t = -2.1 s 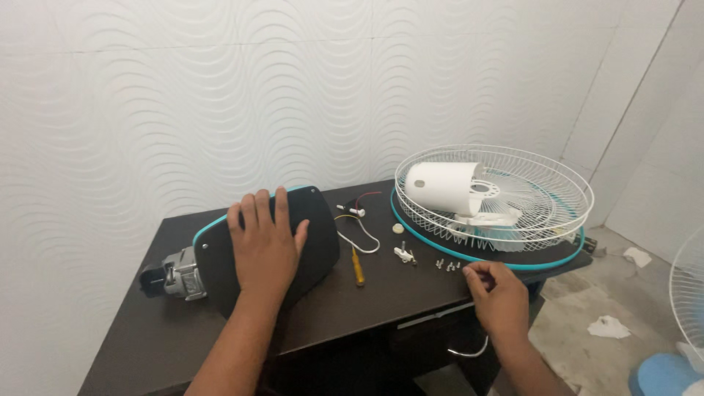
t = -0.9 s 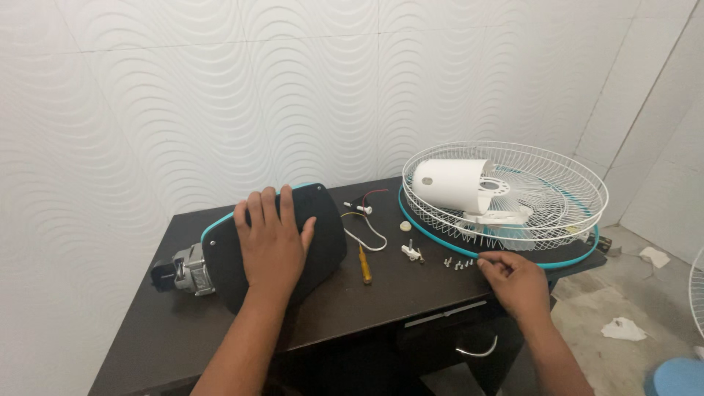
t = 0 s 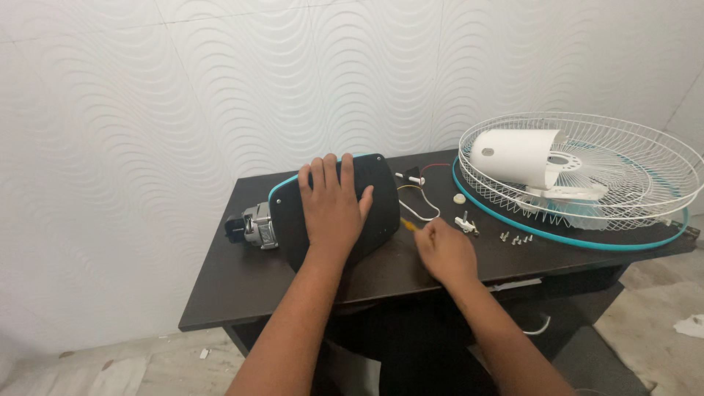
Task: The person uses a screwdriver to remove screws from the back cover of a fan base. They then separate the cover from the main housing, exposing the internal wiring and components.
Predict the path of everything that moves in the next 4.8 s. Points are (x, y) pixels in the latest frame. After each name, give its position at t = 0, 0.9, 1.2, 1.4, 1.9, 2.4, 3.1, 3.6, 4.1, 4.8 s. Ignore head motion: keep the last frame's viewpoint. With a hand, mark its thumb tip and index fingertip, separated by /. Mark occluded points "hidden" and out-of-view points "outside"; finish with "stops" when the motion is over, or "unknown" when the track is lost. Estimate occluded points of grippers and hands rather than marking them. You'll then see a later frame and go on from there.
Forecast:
black and teal fan base with motor: (334, 212) (346, 233) stops
yellow-handled screwdriver: (412, 228) (427, 209) (431, 211) (436, 211) (425, 196) (424, 194) (421, 193) (417, 193) (415, 191) (406, 185)
left hand: (370, 190)/(344, 156) (384, 200)/(381, 172) (382, 204)/(386, 173) (384, 202)/(392, 170) (382, 200)/(387, 168) stops
right hand: (423, 229)/(430, 235) (442, 227)/(431, 204) (445, 225)/(433, 206) (436, 217)/(433, 202) (425, 194)/(422, 186) (421, 190)/(418, 186) (419, 191)/(418, 183) (416, 190)/(415, 181) (415, 190)/(415, 179) (406, 188)/(408, 176)

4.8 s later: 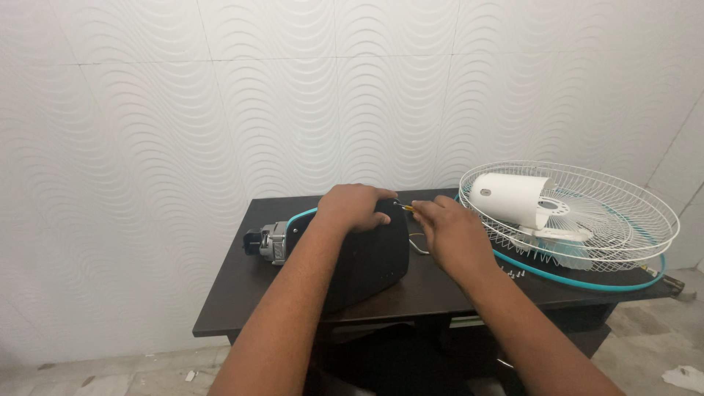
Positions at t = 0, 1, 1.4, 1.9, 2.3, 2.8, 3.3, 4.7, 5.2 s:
left hand: (387, 224)/(394, 196) (385, 224)/(393, 195) (386, 223)/(393, 196) (385, 223)/(392, 195) (385, 224)/(391, 197) (386, 222)/(392, 195) (385, 225)/(391, 197) (392, 209)/(391, 195) (391, 212)/(391, 194)
right hand: (413, 215)/(415, 205) (403, 222)/(404, 209) (413, 213)/(414, 212) (411, 212)/(418, 209) (407, 212)/(413, 205) (412, 212)/(418, 207) (409, 210)/(422, 219) (415, 212)/(426, 211) (416, 209)/(426, 212)

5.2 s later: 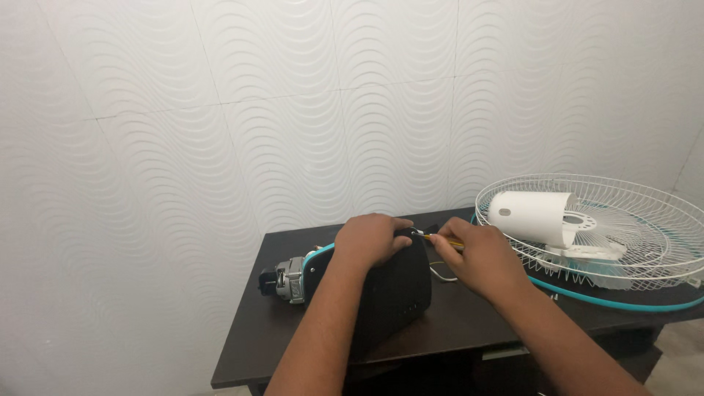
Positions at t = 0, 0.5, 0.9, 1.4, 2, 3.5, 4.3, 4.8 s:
yellow-handled screwdriver: (441, 240) (442, 245) (446, 245) (445, 245) (445, 246) (465, 254) (437, 284) (446, 273)
left hand: (409, 244)/(408, 224) (408, 244)/(417, 233) (409, 242)/(417, 233) (411, 243)/(414, 236) (409, 242)/(412, 235) (413, 236)/(416, 230) (419, 236)/(420, 231) (439, 265)/(434, 255)
right hand: (435, 240)/(445, 242) (434, 245)/(447, 251) (438, 244)/(447, 245) (433, 246)/(442, 244) (437, 246)/(442, 242) (461, 260)/(462, 246) (430, 302)/(435, 271) (444, 291)/(454, 263)

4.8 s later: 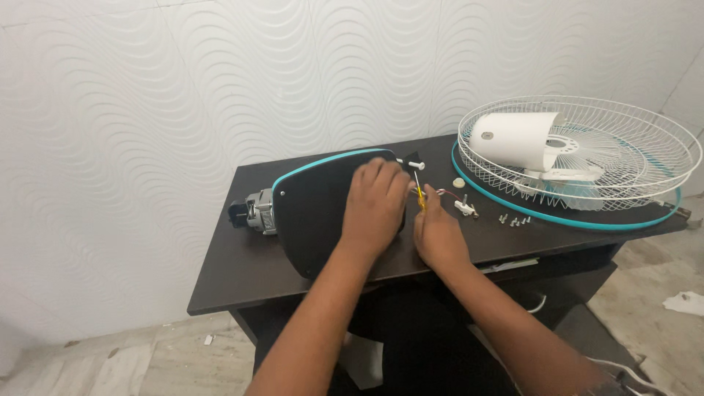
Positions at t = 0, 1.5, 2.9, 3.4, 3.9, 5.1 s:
black and teal fan base with motor: (339, 211) (324, 200) stops
yellow-handled screwdriver: (421, 198) (392, 231) (405, 225) stops
small silver screw: hidden hidden (516, 211) (531, 218) stops
left hand: (411, 187)/(406, 178) (380, 225)/(384, 234) stops
right hand: (419, 216)/(430, 187) (388, 244)/(392, 218) (522, 217)/(527, 215) (536, 222)/(541, 214) (538, 223)/(541, 215) (537, 222)/(544, 210)

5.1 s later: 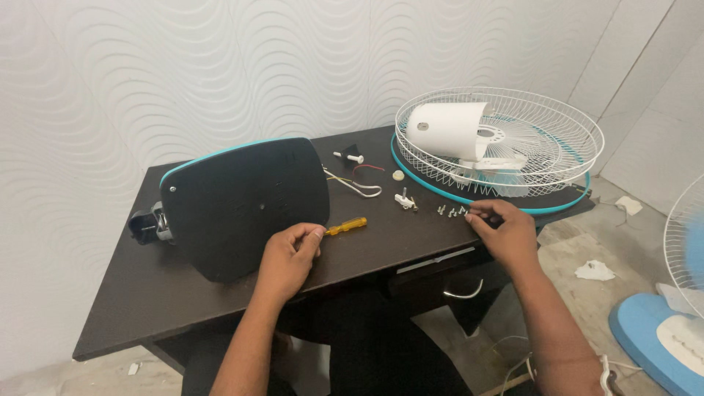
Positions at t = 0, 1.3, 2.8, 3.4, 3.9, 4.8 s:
black and teal fan base with motor: (246, 207) (252, 204) (257, 188) stops
yellow-handled screwdriver: (341, 228) (333, 239) (287, 263) (284, 261) (286, 265) (290, 267)
left hand: (320, 231)/(325, 234) (236, 195)/(202, 165) (244, 227)/(248, 218) (244, 226)/(247, 216) (245, 229)/(246, 217) (250, 232)/(247, 215)
right hand: (469, 216)/(475, 204) (346, 248)/(341, 235) (293, 262)/(282, 261) (292, 262)/(284, 259) (298, 263)/(290, 266) (301, 266)/(293, 269)

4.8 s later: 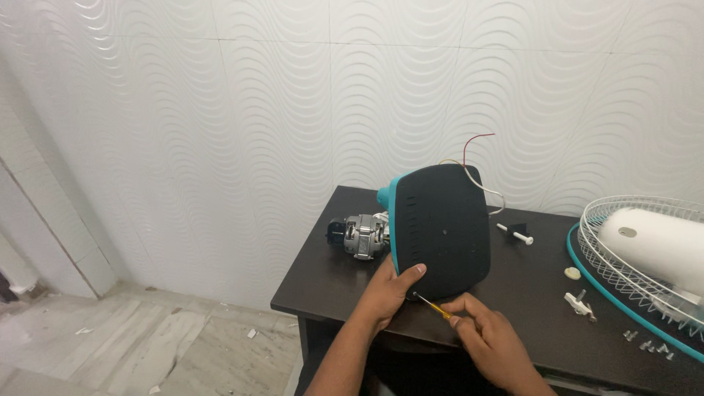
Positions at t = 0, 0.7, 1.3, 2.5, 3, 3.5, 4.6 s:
right hand: (455, 318)/(445, 317) (454, 319)/(446, 316) (444, 321)/(447, 307) (445, 343)/(430, 310) (428, 314)/(442, 317) (441, 319)/(447, 317) (435, 316)/(446, 324)

